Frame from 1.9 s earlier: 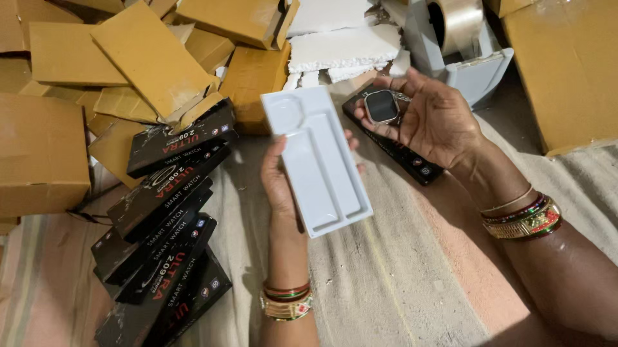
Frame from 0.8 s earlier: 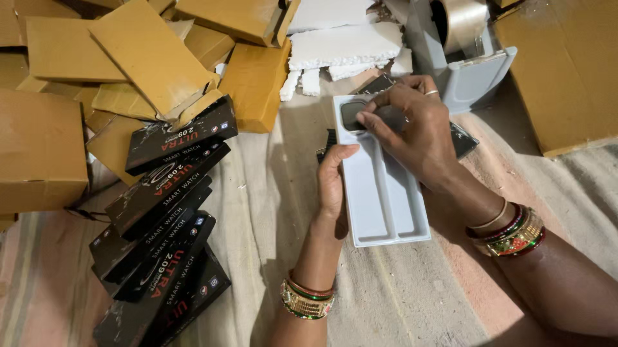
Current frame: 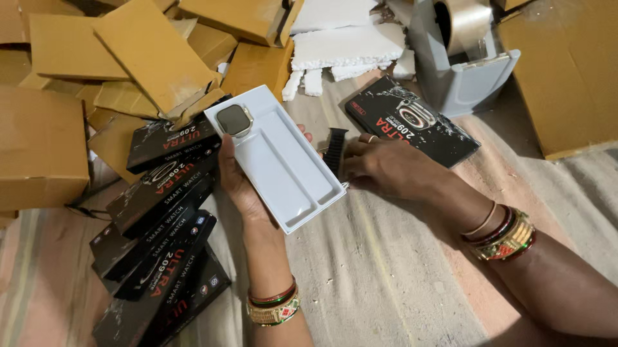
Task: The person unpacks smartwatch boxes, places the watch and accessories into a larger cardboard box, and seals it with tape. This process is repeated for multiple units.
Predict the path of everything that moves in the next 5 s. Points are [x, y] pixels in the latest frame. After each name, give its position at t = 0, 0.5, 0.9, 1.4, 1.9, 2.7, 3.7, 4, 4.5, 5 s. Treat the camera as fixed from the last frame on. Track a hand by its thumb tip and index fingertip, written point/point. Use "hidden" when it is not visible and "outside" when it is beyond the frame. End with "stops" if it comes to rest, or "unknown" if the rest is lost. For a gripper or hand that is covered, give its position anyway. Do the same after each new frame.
white plastic watch tray: [276, 158] [296, 156] [327, 161] [267, 157] [255, 157] [299, 155] [298, 155] [234, 161] [237, 159] [264, 159]
square smartwatch body: [234, 120] [255, 117] [292, 116] [218, 128] [205, 131] [253, 120] [248, 123] [173, 149] [176, 147] [211, 129]
white charging cable: [346, 184] [361, 134] [341, 142] [285, 182] [276, 183] [320, 182] [319, 181] [260, 179] [264, 179] [281, 187]
long black ribbed watch strap: [334, 149] [334, 149] [334, 149] [334, 149] [322, 164] [332, 123] [301, 161] [240, 160] [231, 165] [263, 177]
black watch strap with buckle: hidden hidden hidden hidden [321, 188] [321, 188] [321, 188] [321, 188] [321, 123] [271, 156]
left hand: [221, 140]/[270, 110] [255, 139]/[291, 116] [288, 137]/[307, 128] [217, 149]/[256, 120] [201, 152]/[237, 115] [254, 142]/[286, 117] [244, 144]/[273, 122] [176, 165]/[217, 121] [180, 163]/[213, 120] [208, 148]/[233, 130]
right hand: [348, 184]/[344, 175] [366, 138]/[371, 139] [348, 153]/[356, 152] [356, 141]/[355, 135] [327, 171]/[311, 144] [355, 124]/[361, 115] [345, 147]/[339, 137] [335, 168]/[318, 156] [333, 133]/[336, 115] [284, 148]/[272, 145]

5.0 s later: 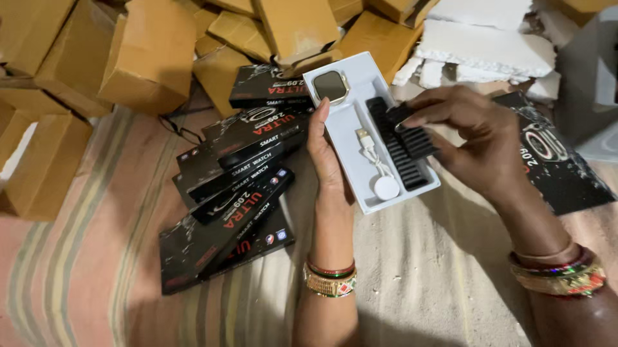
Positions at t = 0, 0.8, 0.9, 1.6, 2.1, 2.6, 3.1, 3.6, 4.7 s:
white plastic watch tray: [370, 133] [357, 137] [360, 138] [371, 146] hidden hidden hidden hidden hidden
square smartwatch body: [329, 87] [313, 96] [317, 97] hidden hidden hidden hidden hidden hidden
black watch strap with buckle: [409, 131] [376, 133] [380, 133] hidden hidden hidden hidden hidden hidden
black Ultra smartwatch box lid: [546, 152] [506, 156] [510, 146] [411, 144] [430, 158] [514, 96] [526, 83] [601, 63] [546, 73]
yellow-brown cardboard mailer box: [296, 24] [296, 24] [296, 24] [296, 24] [296, 24] [296, 24] [279, 2] [386, 177] [362, 195]
left hand: [322, 105]/[348, 94] [302, 111]/[351, 86] [301, 114]/[349, 88] [352, 123]/[386, 110] [392, 123]/[410, 121] [395, 112]/[373, 101] [274, 10]/[257, 17] [443, 215]/[451, 218] [450, 174]/[405, 130]
right hand: [414, 128]/[409, 120] [483, 182]/[527, 129] [484, 167]/[533, 126] [395, 173]/[422, 107] [425, 142]/[445, 110] [547, 79]/[534, 77] [564, 72]/[552, 70] outside [529, 93]/[557, 68]

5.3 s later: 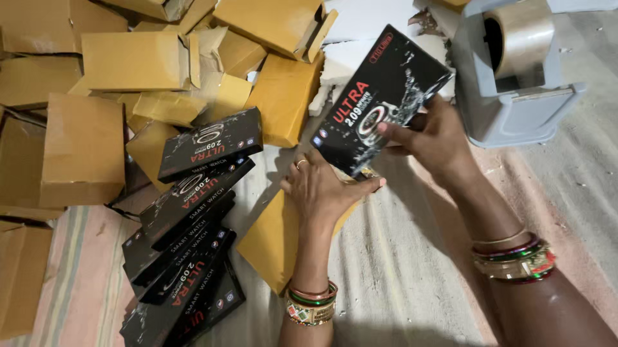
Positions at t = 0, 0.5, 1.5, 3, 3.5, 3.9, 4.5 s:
black Ultra smartwatch box lid: [381, 102] [382, 125] [358, 135] hidden hidden hidden hidden
yellow-brown cardboard mailer box: [295, 224] [293, 225] [320, 187] [333, 202] [330, 200] [331, 202] [334, 181]
left hand: [380, 186]/[316, 156] [356, 219]/[317, 150] [379, 174]/[322, 104] [410, 193]/[368, 135] [404, 175]/[364, 153] [391, 212]/[358, 145] [383, 184]/[334, 109]
right hand: [385, 125]/[404, 99] [389, 133]/[401, 112] [393, 115]/[380, 123] [415, 165]/[415, 159] [396, 152]/[394, 146] [396, 163]/[393, 162] [395, 139]/[383, 128]

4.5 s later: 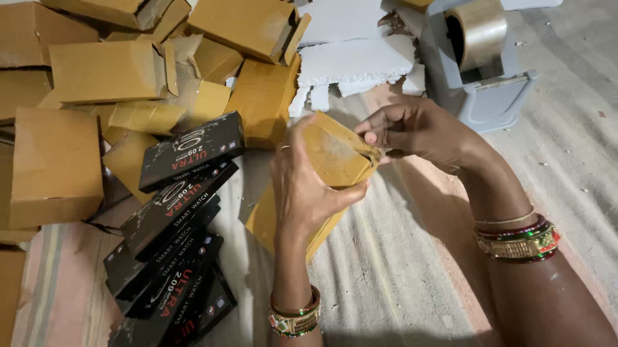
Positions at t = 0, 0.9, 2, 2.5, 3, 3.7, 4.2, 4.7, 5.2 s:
yellow-brown cardboard mailer box: [314, 185] [320, 179] [322, 174] [325, 175] [320, 176] stops
left hand: [362, 185]/[310, 114] [366, 161]/[302, 108] [374, 165]/[318, 103] [380, 169]/[325, 107] [371, 164]/[315, 111] [371, 168]/[312, 110] [374, 160]/[318, 106] [365, 163]/[315, 122] [368, 147]/[313, 112]
right hand: [371, 140]/[359, 131] [375, 137]/[366, 125] [363, 119]/[370, 105] [381, 110]/[378, 108] [371, 133]/[372, 126] [366, 117]/[373, 107] [366, 118]/[382, 111] [356, 117]/[368, 120] [362, 136]/[358, 122]

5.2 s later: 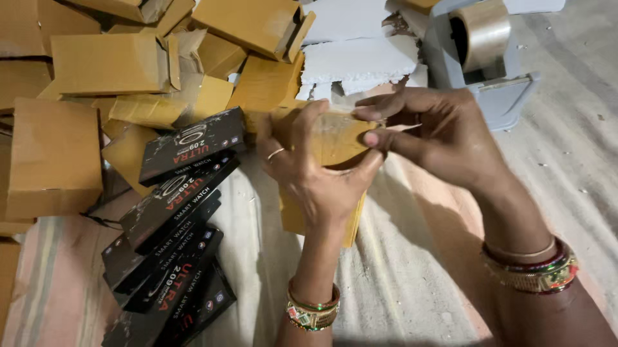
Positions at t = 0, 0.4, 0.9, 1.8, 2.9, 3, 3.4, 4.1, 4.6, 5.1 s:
yellow-brown cardboard mailer box: [324, 171] [317, 172] [314, 175] [316, 180] [315, 190] [314, 190] [320, 195] [319, 201] [346, 167] [361, 169]
strip of clear tape: hidden hidden [501, 74] [510, 85] [394, 135] [340, 152] [329, 128] [304, 146] [353, 113] [386, 124]
left hand: [374, 146]/[322, 110] [360, 130]/[304, 111] [362, 129]/[298, 109] [362, 133]/[302, 113] [323, 158]/[299, 128] [317, 165]/[297, 129] [316, 145]/[308, 135] [272, 143]/[277, 117] [320, 138]/[269, 105] [314, 139]/[293, 139]
right hand: [370, 134]/[366, 120] [501, 64]/[522, 62] [544, 66]/[536, 73] [537, 79]/[531, 90] [414, 143]/[412, 127] [369, 161]/[366, 147] [321, 147]/[342, 134] [301, 172]/[292, 149] [387, 112]/[384, 106] [387, 131]/[390, 112]

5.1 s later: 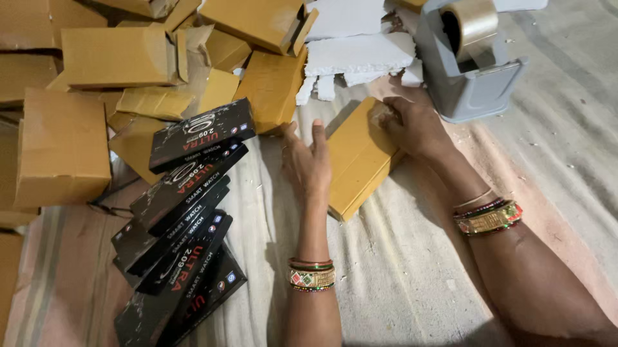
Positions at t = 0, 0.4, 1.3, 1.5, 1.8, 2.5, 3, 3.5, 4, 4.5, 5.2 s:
yellow-brown cardboard mailer box: [359, 158] [358, 159] [352, 155] [347, 153] [349, 154] [601, 62] [589, 69] [572, 79] stops
black Ultra smartwatch box: [188, 187] [188, 187] [188, 187] [188, 187] [188, 187] [188, 187] [198, 168] [383, 132] [360, 126] [354, 127] [355, 122]
left hand: [317, 127]/[295, 130] [306, 126]/[296, 126] [315, 134]/[286, 130] [318, 131]/[286, 129] [313, 127]/[288, 129] [230, 149]/[247, 152] [245, 140]/[259, 139] [394, 158]/[394, 166] [345, 129]/[341, 106] [350, 136]/[340, 105] [329, 130]/[348, 122]
right hand: [384, 120]/[386, 103] [381, 123]/[388, 105] [382, 112]/[387, 92] [368, 136]/[383, 96] [373, 124]/[388, 95] [278, 167]/[253, 151] [448, 26]/[444, 23] [375, 146]/[388, 105] [374, 148]/[360, 105] [371, 148]/[358, 107] [369, 144]/[358, 107]

